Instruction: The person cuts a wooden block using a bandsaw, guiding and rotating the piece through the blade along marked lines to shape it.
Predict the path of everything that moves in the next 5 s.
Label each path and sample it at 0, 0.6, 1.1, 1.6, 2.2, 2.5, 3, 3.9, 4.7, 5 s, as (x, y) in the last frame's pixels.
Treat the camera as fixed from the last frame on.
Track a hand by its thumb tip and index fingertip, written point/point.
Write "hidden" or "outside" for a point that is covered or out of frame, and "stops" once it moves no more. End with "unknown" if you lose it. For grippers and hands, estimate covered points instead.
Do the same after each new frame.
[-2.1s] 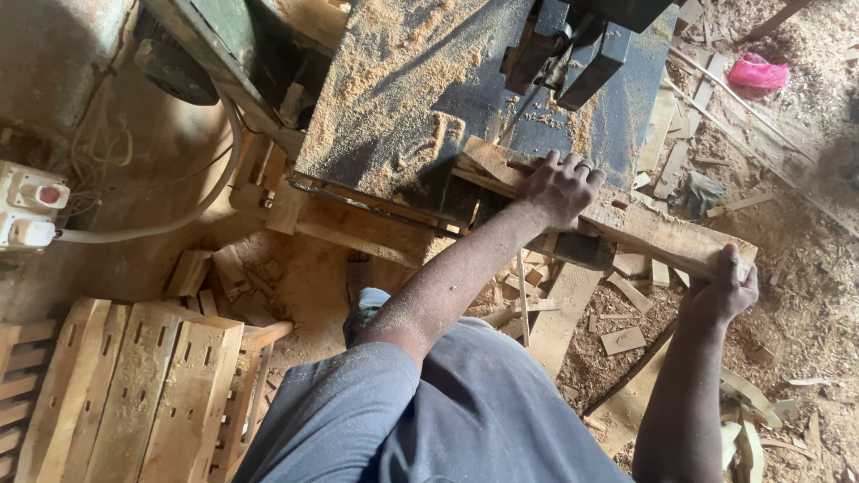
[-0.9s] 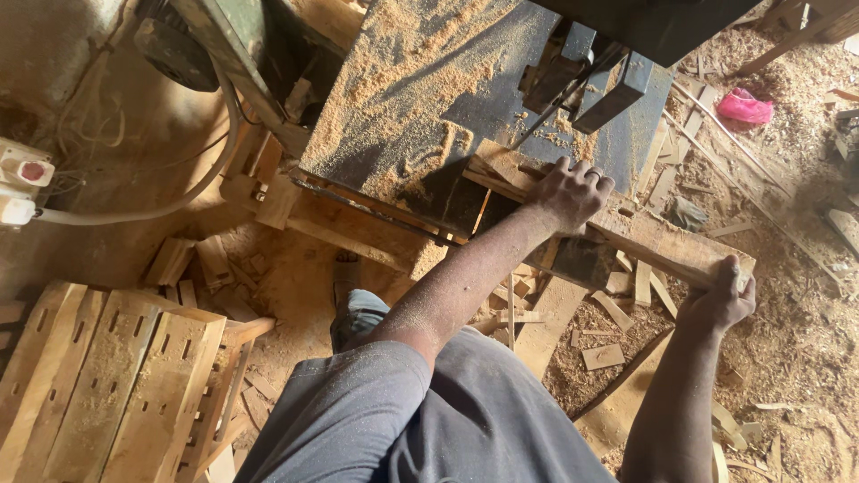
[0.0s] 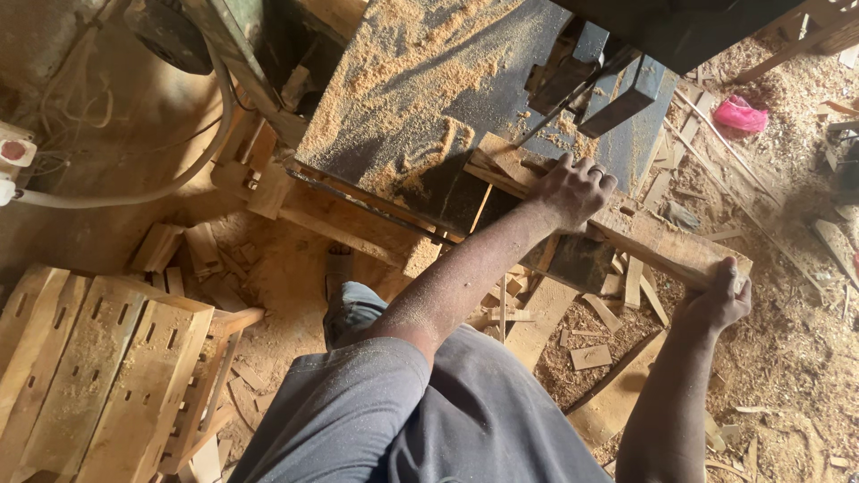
long curved wooden block with slots: (613, 216) (614, 214) (613, 202) (615, 204) (615, 199) (616, 198) (616, 197) (619, 215) (615, 250) (610, 239)
left hand: (591, 214)/(601, 179) (588, 209)/(601, 175) (588, 199)/(601, 163) (590, 188)/(600, 165) (590, 196)/(602, 158) (592, 189)/(601, 157) (589, 183)/(601, 156) (601, 213)/(604, 180) (596, 268)/(588, 223) (596, 260)/(584, 216)
right hand: (733, 261)/(731, 271) (733, 256)/(730, 264) (732, 238)/(731, 249) (734, 239)/(733, 249) (734, 232)/(732, 242) (734, 230)/(733, 241) (735, 228)/(732, 239) (735, 282)/(751, 277) (730, 281)/(709, 301) (732, 267)/(715, 288)

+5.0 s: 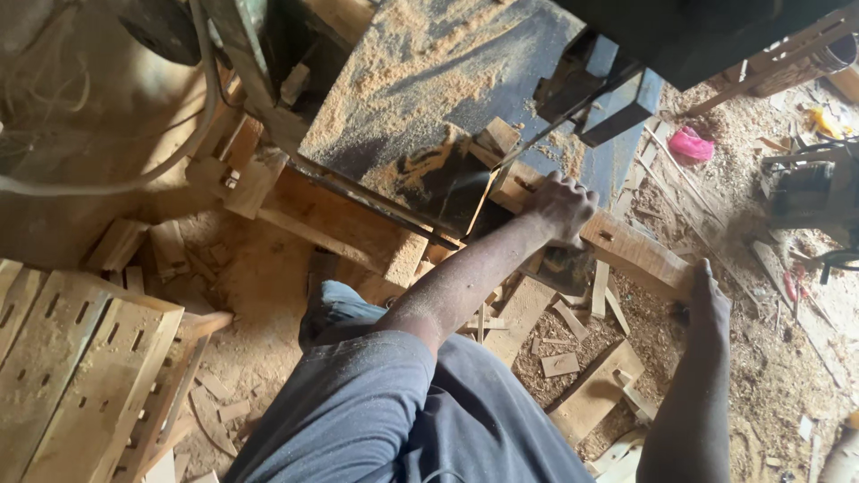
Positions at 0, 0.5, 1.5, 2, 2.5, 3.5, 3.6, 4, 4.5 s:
long curved wooden block with slots: (595, 232) (594, 223) (595, 217) (598, 207) (582, 244) (598, 283) (586, 277) (532, 350) (486, 367)
left hand: (583, 250)/(574, 208) (580, 241)/(574, 196) (578, 234)/(574, 191) (582, 225)/(572, 183) (557, 247)/(578, 204) (555, 386)/(572, 323) (535, 378)/(550, 334) (458, 183)/(456, 164) (511, 85)/(501, 80)
right hand: (702, 263)/(684, 283) (699, 251)/(681, 275) (695, 245)/(681, 270) (697, 241)/(681, 262) (675, 289)/(659, 298) (570, 357)/(573, 342) (565, 355)/(567, 343) (486, 422)/(489, 416) (412, 433)/(459, 431)

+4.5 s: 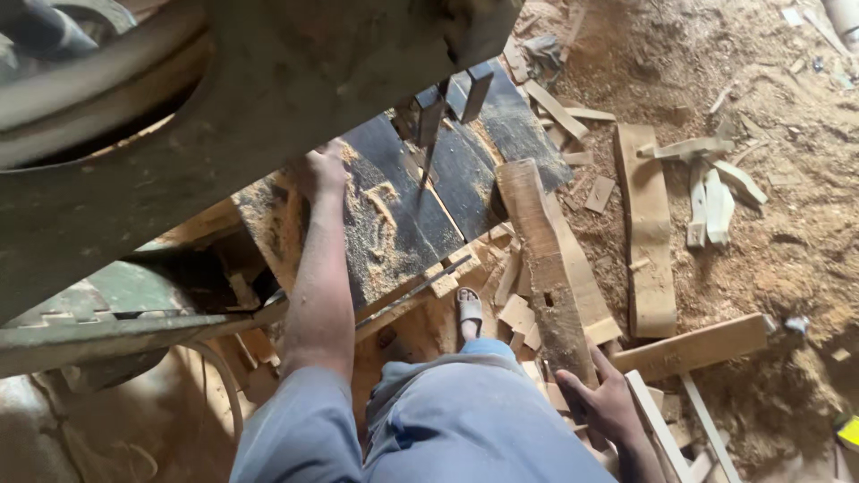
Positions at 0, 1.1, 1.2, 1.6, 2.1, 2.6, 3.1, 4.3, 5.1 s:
long curved wooden block with slots: (548, 288) (544, 176) (542, 176) (528, 163) (523, 153) (518, 146) (513, 143) (509, 136) (505, 134)
left hand: (340, 135)/(331, 138) (544, 207)/(502, 189) (540, 207)/(501, 182) (529, 198)/(491, 171) (519, 185)/(485, 166) (514, 175)/(482, 162) (511, 173)/(478, 154) (505, 169)/(473, 146) (498, 169)/(469, 142)
right hand: (561, 376)/(581, 338) (605, 180)/(609, 129) (595, 176)/(621, 123) (597, 133)/(584, 137) (593, 122)/(579, 126) (587, 115)/(575, 118) (583, 111)/(569, 115) (576, 107)/(560, 104) (571, 104)/(557, 109)

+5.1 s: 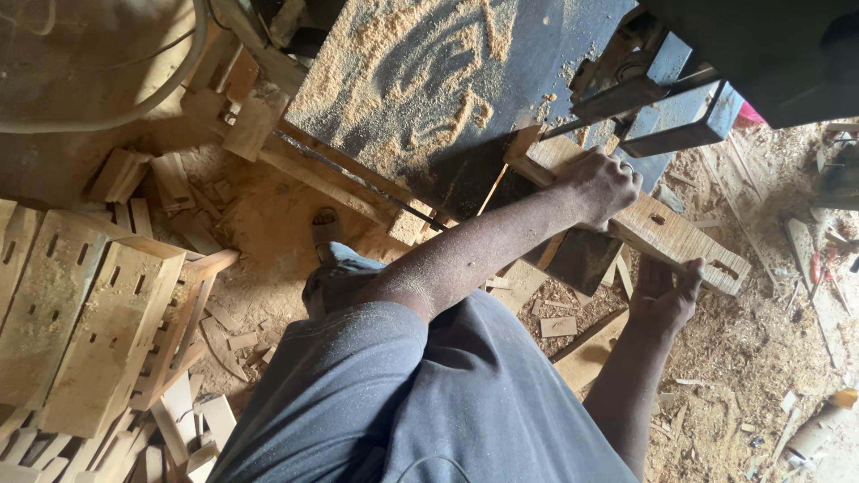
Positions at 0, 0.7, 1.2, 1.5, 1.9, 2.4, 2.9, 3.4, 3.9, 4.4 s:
long curved wooden block with slots: (640, 216) (642, 209) (643, 205) (642, 204) (619, 242) (540, 303) (533, 342) (506, 324) (512, 321) (484, 340)
small wooden offcut: hidden hidden hidden (497, 124) (497, 124) (497, 124) (497, 124) (497, 124) (508, 101) hidden
left hand: (602, 225)/(620, 182) (604, 218)/(619, 180) (604, 212)/(622, 173) (607, 209)/(624, 166) (594, 266)/(607, 201) (528, 352)/(527, 357) outside (412, 185)/(429, 175) (475, 117)/(480, 93) (493, 30)/(491, 14)
right hand: (706, 267)/(685, 256) (707, 261)/(689, 248) (706, 255)/(684, 246) (704, 258)/(682, 248) (692, 327)/(671, 300) (576, 428)/(576, 408) (500, 456)/(489, 429) (422, 409)/(414, 383) (463, 415)/(444, 385) (383, 422)/(414, 425)

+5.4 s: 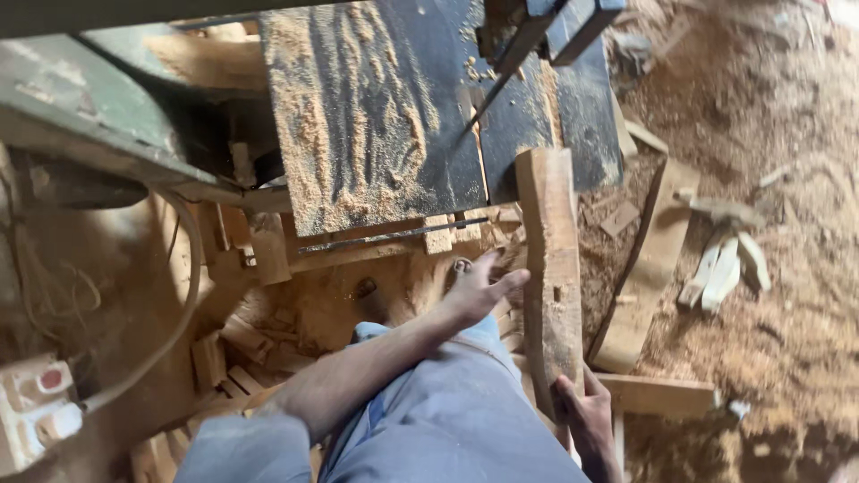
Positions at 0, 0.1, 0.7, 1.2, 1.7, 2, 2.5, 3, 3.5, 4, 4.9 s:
long curved wooden block with slots: (554, 282) (550, 279) (544, 232) (547, 224) (546, 220) (547, 218) (544, 217) stops
left hand: (523, 275)/(501, 248) (545, 267)/(507, 255) (548, 241)/(505, 209) (549, 233)/(504, 206) (547, 229)/(505, 203) (547, 227)/(506, 202) (543, 228)/(503, 198) (553, 236)/(510, 202) (551, 232)/(509, 204) (549, 236)/(511, 205) (549, 241)/(503, 200)
right hand: (558, 377)/(556, 368) (569, 372)/(571, 350) (588, 317)/(590, 294) (595, 308)/(589, 289) (595, 302)/(591, 287) (596, 294)/(588, 282) (590, 298)/(585, 297) (590, 286)/(583, 289) (592, 282)/(588, 292) (593, 291)/(589, 270) (585, 295)/(580, 273)

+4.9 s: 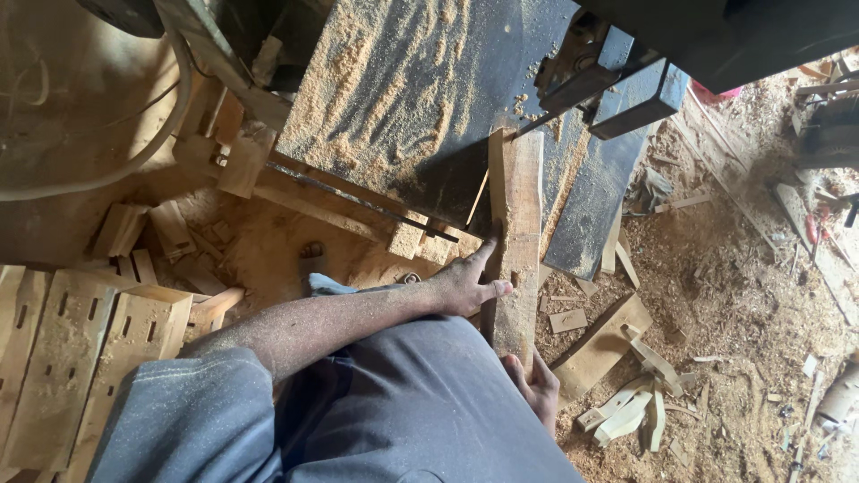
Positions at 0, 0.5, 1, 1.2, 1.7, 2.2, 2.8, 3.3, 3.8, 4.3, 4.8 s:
long curved wooden block with slots: (517, 262) (518, 257) (522, 254) (520, 251) (518, 245) (525, 205) (413, 195) stops
left hand: (509, 288)/(490, 230) (512, 282)/(494, 233) (517, 276)/(494, 233) (516, 274)/(491, 233) (514, 267)/(493, 230) (478, 296)/(471, 253) (273, 199)/(279, 193) (276, 187)/(283, 195) (274, 197)/(276, 207) (278, 203)/(282, 210) (278, 207)/(282, 216)
right hand: (510, 357)/(517, 337) (515, 350)/(511, 345) (521, 345)/(514, 346) (521, 343)/(514, 344) (517, 334)/(510, 335) (502, 268)/(490, 274) (537, 187)/(543, 172) (528, 175)/(539, 154) (530, 169)/(539, 150) (530, 167)/(539, 149) (530, 160)/(537, 143)

